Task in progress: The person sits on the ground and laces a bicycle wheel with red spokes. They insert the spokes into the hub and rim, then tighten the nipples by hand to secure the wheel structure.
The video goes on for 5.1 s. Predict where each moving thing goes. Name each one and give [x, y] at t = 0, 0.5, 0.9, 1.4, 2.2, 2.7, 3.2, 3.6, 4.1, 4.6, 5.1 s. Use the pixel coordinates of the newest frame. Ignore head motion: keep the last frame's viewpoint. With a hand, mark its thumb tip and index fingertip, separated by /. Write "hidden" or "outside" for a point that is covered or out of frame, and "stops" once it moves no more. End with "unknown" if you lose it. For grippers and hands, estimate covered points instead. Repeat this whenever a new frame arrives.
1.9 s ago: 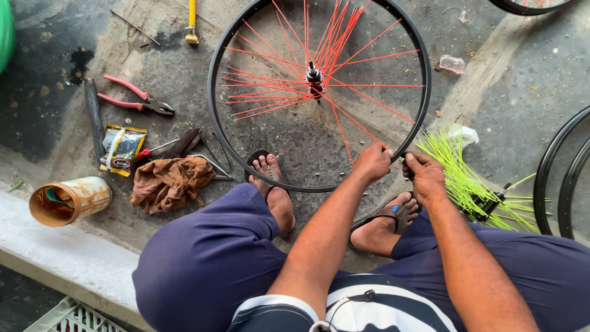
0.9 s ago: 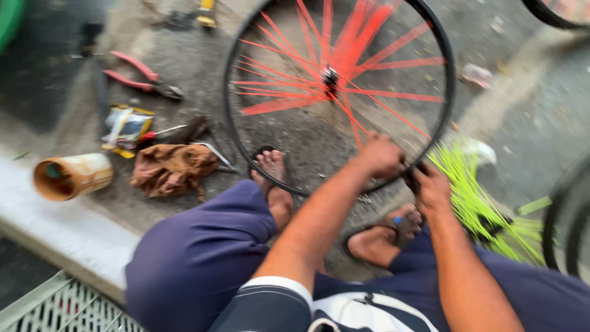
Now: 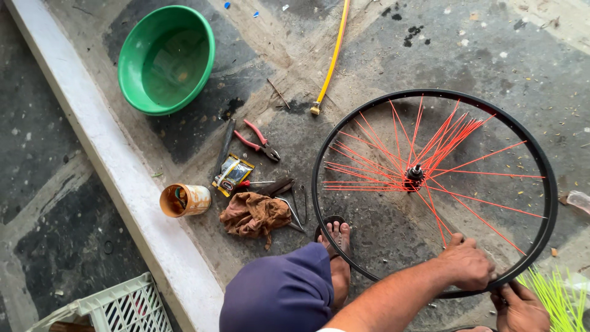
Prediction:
black bicycle wheel with red spokes: [417, 179] [409, 189] [404, 181] [413, 182] [428, 202] [430, 193] [433, 190] [433, 188] [431, 187] [426, 190] [425, 193]
left hand: [487, 280]/[483, 277] [364, 120]/[356, 101] [343, 110]/[349, 100] [359, 99]/[359, 90] [453, 300]/[451, 300] [485, 299]/[483, 296] [486, 294]/[482, 287] [486, 291]/[481, 284] [485, 297]/[480, 287] [480, 299]/[470, 281] [477, 297]/[470, 279]
right hand: [502, 275]/[503, 270] [489, 281]/[485, 274] [487, 282]/[481, 280] [488, 281]/[484, 272] [516, 311]/[519, 304] outside [504, 327]/[509, 321] [493, 321]/[498, 314] [491, 318]/[498, 312] [482, 313]/[486, 305] [477, 307]/[481, 301]

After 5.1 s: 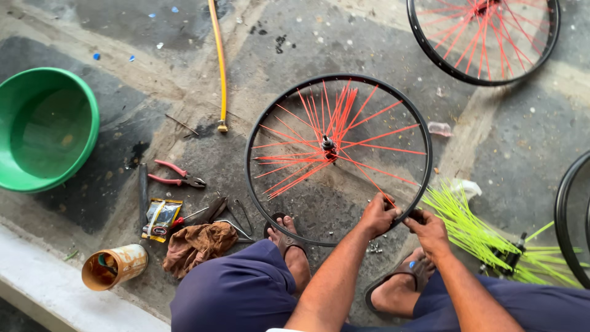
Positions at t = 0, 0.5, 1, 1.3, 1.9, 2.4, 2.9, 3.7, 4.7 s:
left hand: [400, 210]/[390, 200] [401, 206]/[390, 197] [402, 205]/[402, 199] [399, 214]/[397, 213] [401, 212]/[397, 210] [400, 211]/[399, 207] [399, 217]/[398, 212] [396, 217]/[396, 211] [298, 169]/[297, 166]
right hand: [404, 219]/[406, 213] [405, 218]/[406, 212] [413, 216]/[409, 211] [419, 207]/[410, 216] [425, 204]/[411, 214] [425, 203]/[414, 211] [423, 209]/[413, 215] [415, 206]/[407, 212] [402, 216]/[403, 226]

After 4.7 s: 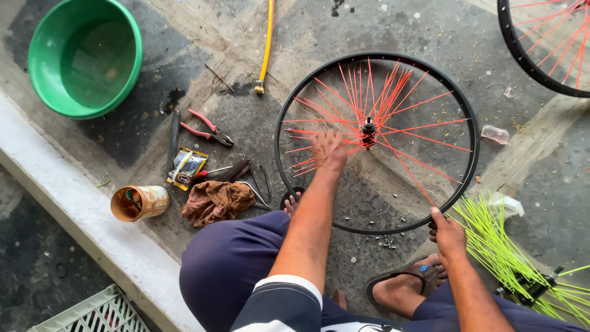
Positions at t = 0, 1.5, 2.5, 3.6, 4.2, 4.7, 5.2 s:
black bicycle wheel with red spokes: [369, 135] [368, 136] [373, 134] [367, 153] [360, 147] stops
left hand: [339, 140]/[339, 136] [335, 150]/[330, 146] [349, 156]/[348, 149] [406, 212]/[402, 211] [422, 220]/[423, 227] [427, 211]/[428, 216] [427, 211]/[429, 216]
right hand: [433, 212]/[431, 223] [438, 207]/[434, 220] [435, 207]/[434, 221] [443, 217]/[443, 226] [465, 230]/[467, 226] [450, 228]/[450, 224] [442, 228]/[446, 223]

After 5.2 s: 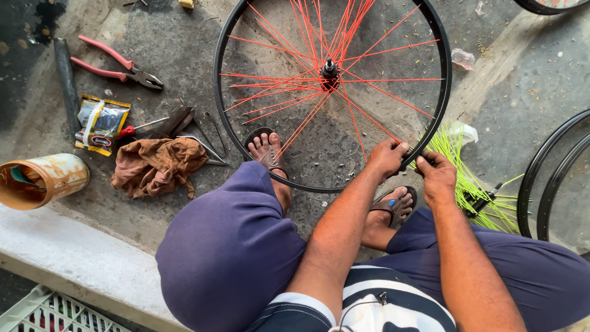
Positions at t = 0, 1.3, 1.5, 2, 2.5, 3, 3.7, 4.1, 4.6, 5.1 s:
left hand: [407, 144]/[406, 148] [410, 148]/[406, 152] [413, 146]/[409, 150] [413, 145]/[406, 148] [411, 145]/[406, 147] [411, 144]/[399, 149] [412, 146]/[408, 149] [413, 147]/[407, 148] [415, 149]/[412, 145] [408, 137]/[401, 126]

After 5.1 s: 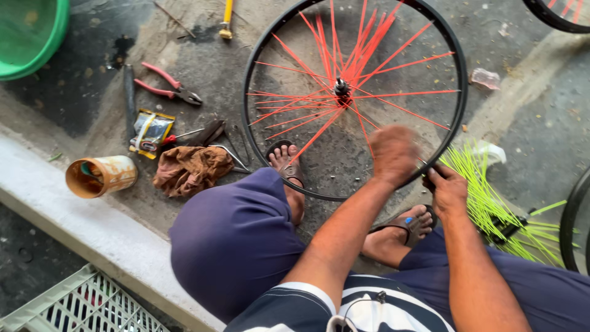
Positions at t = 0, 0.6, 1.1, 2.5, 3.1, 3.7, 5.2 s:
black bicycle wheel with red spokes: [344, 93] [344, 90] [334, 91] stops
left hand: [416, 149]/[411, 139] [391, 171]/[386, 167] [398, 163]/[394, 158] [400, 151]/[396, 153] [402, 146]/[397, 152] [399, 144]/[395, 151] [402, 155]/[396, 150]
right hand: [430, 169]/[429, 164] [437, 165]/[439, 164] [407, 176]/[409, 171] [411, 174]/[415, 169] stops

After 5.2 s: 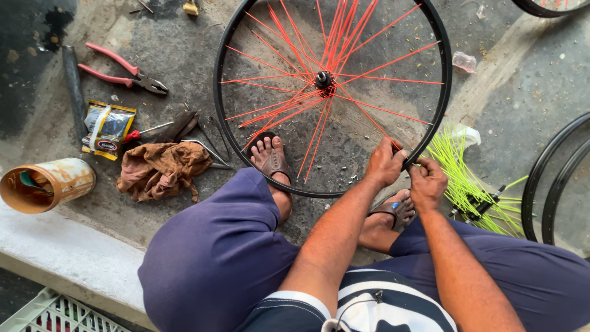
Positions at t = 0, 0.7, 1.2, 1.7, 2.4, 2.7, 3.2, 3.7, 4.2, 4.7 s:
left hand: [404, 151]/[396, 146] [400, 146]/[395, 152] [400, 145]/[396, 149] [400, 144]/[393, 146] [392, 133]/[392, 146] [391, 133]/[390, 145] [370, 129]/[357, 124] [367, 128]/[353, 125] [384, 147]/[377, 120] [366, 132]/[372, 99]
right hand: [412, 168]/[415, 162] [410, 169]/[412, 164] [412, 167]/[415, 161] [408, 166]/[413, 161] [408, 165]/[412, 160] [406, 165]/[411, 157] [410, 165]/[412, 161] [407, 162]/[408, 173] [399, 160]/[403, 169] [399, 158]/[402, 171]

